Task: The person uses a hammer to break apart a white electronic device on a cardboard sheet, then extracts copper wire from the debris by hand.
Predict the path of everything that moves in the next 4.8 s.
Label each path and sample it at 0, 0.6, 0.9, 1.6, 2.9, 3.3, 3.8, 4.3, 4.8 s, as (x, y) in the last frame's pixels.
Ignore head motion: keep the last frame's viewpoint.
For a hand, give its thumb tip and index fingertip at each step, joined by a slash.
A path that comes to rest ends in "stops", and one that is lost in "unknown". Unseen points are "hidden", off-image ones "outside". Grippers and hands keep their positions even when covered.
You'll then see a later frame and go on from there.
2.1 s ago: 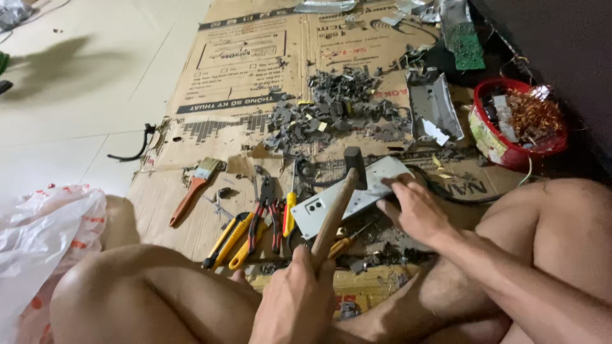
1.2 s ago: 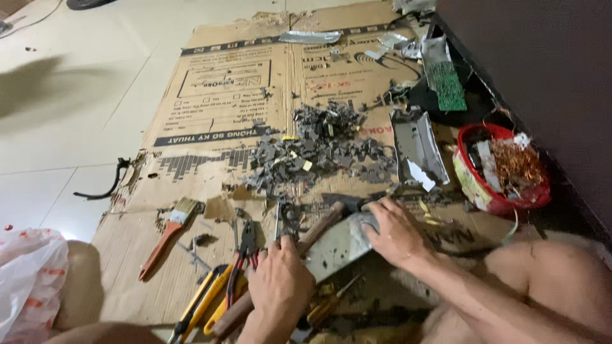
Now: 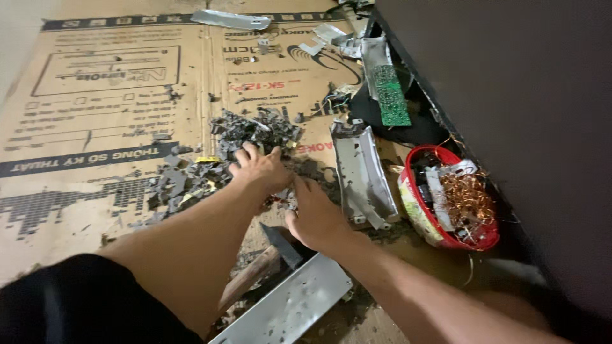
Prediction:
wooden-handled hammer: (252, 269) (252, 269) (252, 269) (252, 269) (252, 269) (252, 269) (252, 269) (242, 271) (265, 317)
small copper-wound transformer with yellow tape: hidden hidden (295, 238) outside outside outside outside (335, 302) (339, 306)
left hand: (284, 169)/(278, 154) (300, 156)/(292, 159) (307, 238)/(305, 243) (279, 328)/(295, 332) outside outside outside (235, 303)/(231, 286) (285, 336)/(277, 331)
right hand: (289, 210)/(295, 176) (293, 192)/(308, 161) (307, 250)/(294, 216) (325, 334)/(322, 299) outside outside outside (344, 274)/(341, 261) (364, 291)/(368, 268)

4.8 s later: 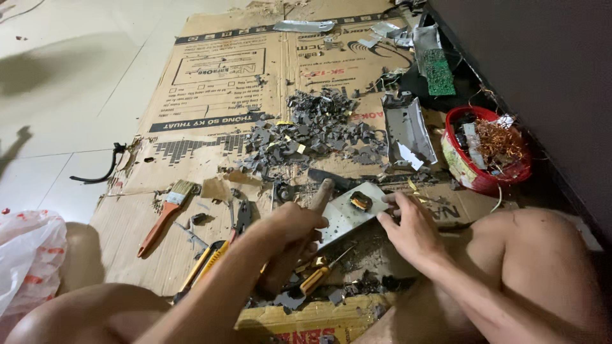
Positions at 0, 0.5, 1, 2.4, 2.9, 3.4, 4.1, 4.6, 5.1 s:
wooden-handled hammer: (306, 225) (342, 195) (346, 221) (344, 222) (342, 219) (326, 209) (273, 235) stops
small copper-wound transformer with yellow tape: (361, 202) (361, 202) (361, 202) (361, 202) (361, 202) (361, 202) (350, 215) (348, 220) (348, 225)
left hand: (322, 228)/(314, 233) (338, 217)/(338, 237) (340, 242)/(337, 254) (339, 254)/(329, 265) (338, 241)/(338, 260) (326, 230)/(324, 249) (345, 223)/(337, 218) (349, 226)/(350, 230) (365, 235)/(357, 223)
right hand: (381, 218)/(384, 204) (376, 223)/(378, 211) (380, 228)/(383, 228) (389, 220)/(392, 216) (386, 220)/(391, 223) (380, 214)/(383, 212) (366, 221)/(361, 222) (360, 233)/(360, 222) (362, 226)/(360, 222)

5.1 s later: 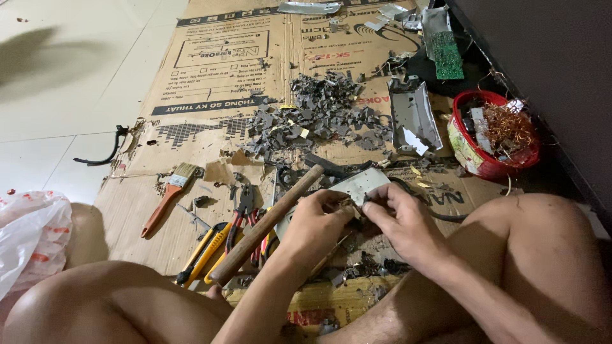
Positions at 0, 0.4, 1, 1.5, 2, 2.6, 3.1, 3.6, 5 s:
small copper-wound transformer with yellow tape: (350, 207) (336, 199) (349, 207) (352, 209) (354, 219) (343, 214) (342, 217) (346, 229) (365, 216)
left hand: (367, 216)/(359, 205) (328, 198)/(325, 188) (352, 205)/(344, 199) (346, 210)/(349, 204) (342, 216)/(356, 219) (333, 208)/(338, 206) (332, 208)/(337, 208) (344, 221)/(341, 219) (369, 219)/(352, 218)
right hand: (364, 208)/(362, 205) (380, 205)/(382, 200) (364, 210)/(362, 219) (362, 213)/(368, 227) (373, 204)/(364, 216) (399, 190)/(397, 185) (350, 204)/(343, 196) (355, 226)/(358, 223) (373, 220)/(361, 223)

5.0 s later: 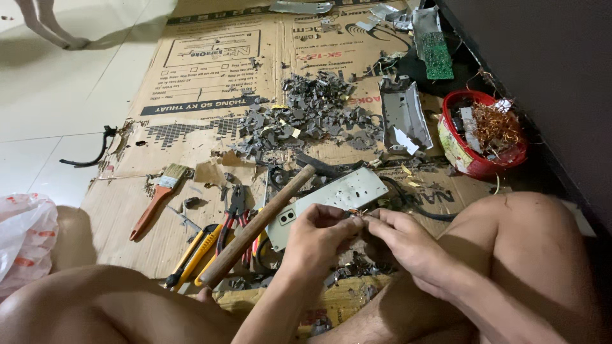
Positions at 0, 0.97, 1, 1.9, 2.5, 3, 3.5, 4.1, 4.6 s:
small copper-wound transformer with yellow tape: (357, 216) (337, 209) (336, 209) (336, 221) (328, 209) (333, 210) (323, 208) (329, 212) (327, 206)
left hand: (360, 220)/(344, 218) (343, 212)/(337, 200) (343, 213)/(336, 200) (347, 228)/(336, 214) (326, 208)/(324, 210) (338, 208)/(325, 202) (325, 210)/(325, 209) (332, 211)/(335, 208) (324, 203)/(327, 205)
right hand: (364, 220)/(353, 223) (356, 216)/(354, 214) (355, 217)/(353, 213) (357, 222)/(351, 224) (373, 203)/(372, 201) (363, 212)/(358, 208) (380, 194)/(371, 200) (353, 208)/(342, 197) (350, 213)/(347, 213)

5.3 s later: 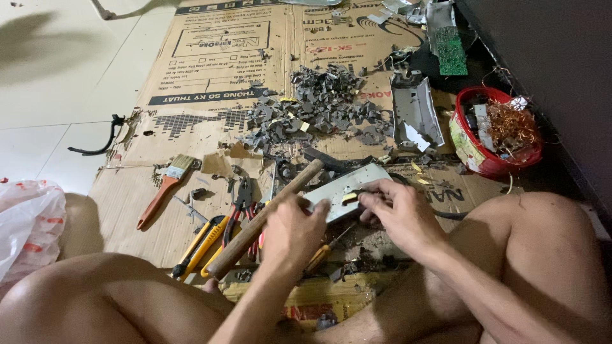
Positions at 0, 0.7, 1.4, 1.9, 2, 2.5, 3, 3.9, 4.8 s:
wooden-handled hammer: (273, 208) (322, 195) (344, 168) (340, 173) (342, 183) (331, 208) (348, 180) (332, 208) (334, 224)
small copper-wound transformer with yellow tape: (351, 198) (354, 187) (363, 188) (364, 204) (364, 204) (359, 192) stops
left hand: (332, 206)/(316, 214) (319, 211)/(326, 245) (338, 204)/(340, 233) (337, 199)/(338, 234) (340, 210)/(333, 244) (328, 237)/(324, 264) (346, 214)/(331, 244) (331, 236)/(322, 263) (331, 252)/(320, 274)
right hand: (358, 195)/(356, 192) (365, 192)/(372, 200) (365, 194)/(368, 195) (376, 184)/(372, 186) (385, 179)/(380, 184) (357, 200)/(373, 219) (362, 194)/(364, 189) (356, 199)/(371, 180) (367, 189)/(363, 198)

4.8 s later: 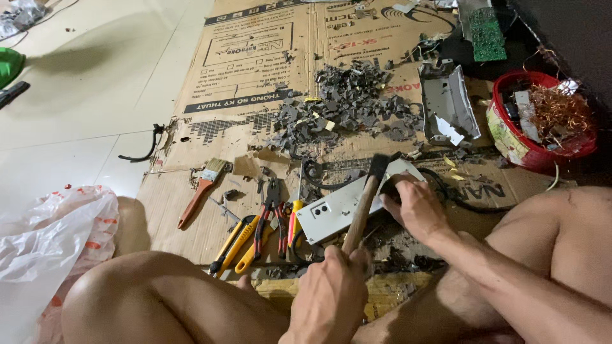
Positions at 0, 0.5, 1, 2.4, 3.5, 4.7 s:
wooden-handled hammer: (358, 225) (323, 213) (307, 219) stops
small copper-wound transformer with yellow tape: (390, 188) (350, 300) hidden (382, 211) (377, 221) (368, 231)
left hand: (356, 252)/(345, 274) (319, 237)/(321, 240) (329, 253)/(327, 244) (383, 209)/(382, 202) (370, 214)/(373, 209) (372, 222)/(368, 214)
right hand: (394, 187)/(391, 196) (345, 276)/(335, 248) (351, 285)/(342, 267) (394, 203)/(395, 202) (382, 216)/(377, 223) (381, 229)/(378, 224)

